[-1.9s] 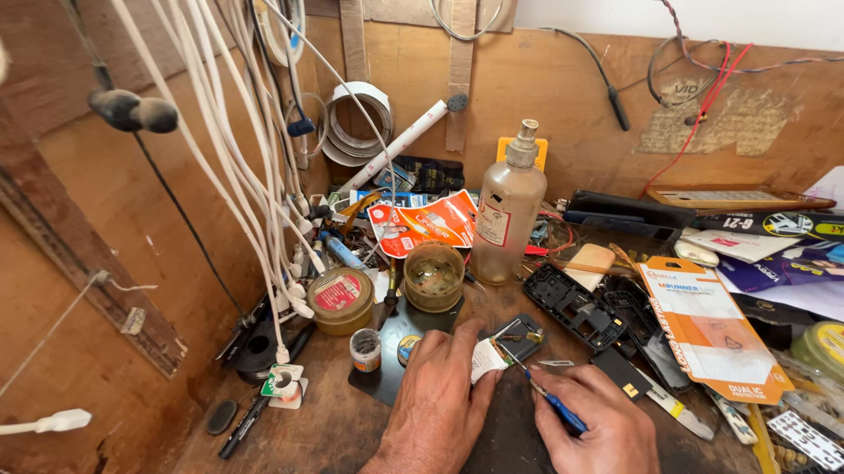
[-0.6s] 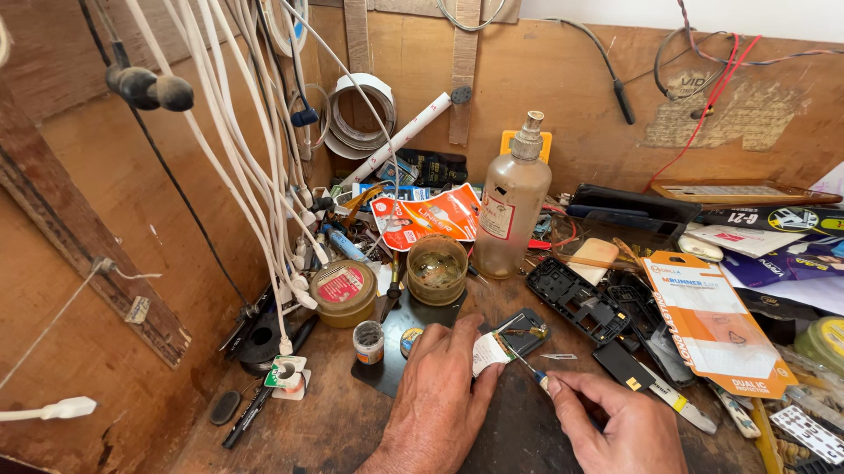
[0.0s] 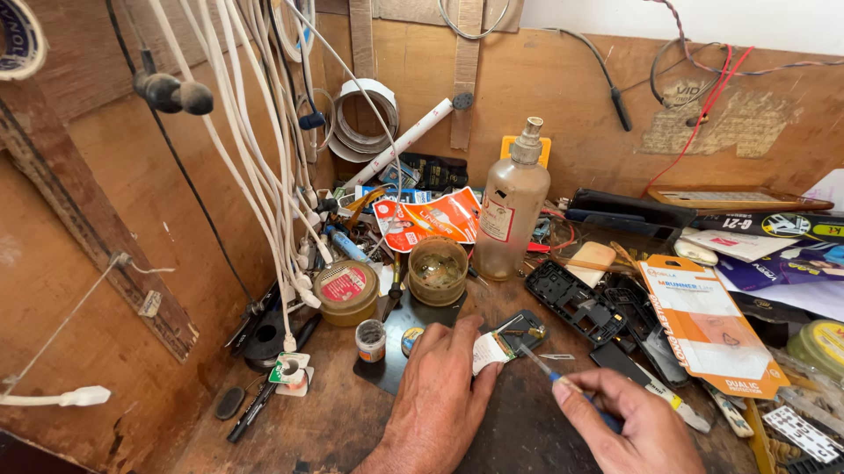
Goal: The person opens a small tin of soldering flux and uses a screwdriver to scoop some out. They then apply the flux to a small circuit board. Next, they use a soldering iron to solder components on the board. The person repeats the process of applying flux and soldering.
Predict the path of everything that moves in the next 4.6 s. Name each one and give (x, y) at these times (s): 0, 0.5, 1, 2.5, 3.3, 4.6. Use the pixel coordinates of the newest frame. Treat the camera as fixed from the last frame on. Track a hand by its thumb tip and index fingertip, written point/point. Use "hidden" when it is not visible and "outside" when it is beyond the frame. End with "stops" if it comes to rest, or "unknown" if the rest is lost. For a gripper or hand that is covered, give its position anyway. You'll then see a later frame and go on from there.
blue-handled screwdriver: (562, 383) (552, 381) (549, 381) (553, 387) (549, 404) (549, 382)
right hand: (564, 393)/(566, 387) (557, 382)/(561, 381) (551, 380)/(556, 374) (547, 399)/(557, 367) (546, 416)/(539, 377) (551, 378)/(554, 367)

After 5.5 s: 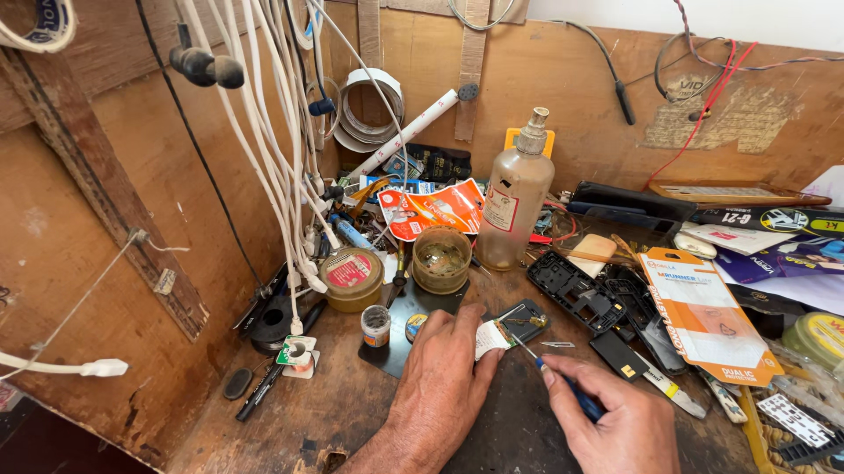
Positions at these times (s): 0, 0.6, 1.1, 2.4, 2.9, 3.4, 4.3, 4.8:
blue-handled screwdriver: (550, 370) (569, 362) (526, 359) (378, 357) stops
purple soldering iron: hidden hidden hidden hidden outside outside (599, 380) (583, 387)
left hand: (494, 354)/(479, 308) (494, 355)/(478, 306) (441, 316)/(415, 281) (519, 374)/(518, 312) (524, 345)/(526, 277) (482, 356)/(477, 295) (475, 367)/(472, 304) (475, 365)/(472, 299)
right hand: (550, 378)/(551, 357) (567, 380)/(585, 348) (524, 366)/(540, 360) outside outside outside (585, 366)/(575, 350) (563, 376)/(558, 356)

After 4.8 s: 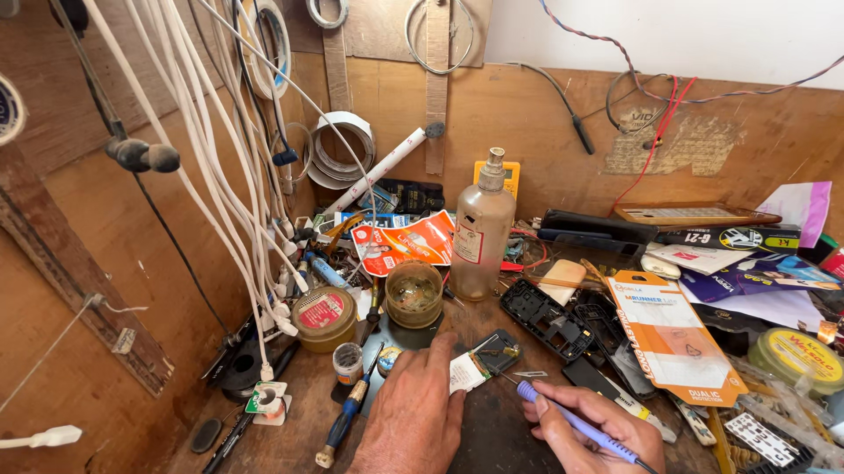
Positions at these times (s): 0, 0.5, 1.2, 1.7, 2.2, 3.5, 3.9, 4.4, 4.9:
left hand: (455, 399)/(449, 333) (455, 398)/(447, 328) (455, 396)/(449, 331) (459, 391)/(448, 331) (460, 361)/(447, 356) (466, 352)/(440, 340) (467, 352)/(441, 341) (467, 353)/(442, 342) (471, 343)/(452, 332)
right hand: (543, 405)/(539, 384) (535, 400)/(531, 383) (535, 401)/(530, 377) (531, 403)/(526, 382) (529, 406)/(526, 387) (526, 405)/(524, 381) (526, 404)/(522, 380) (526, 405)/(524, 384) (538, 395)/(530, 379)

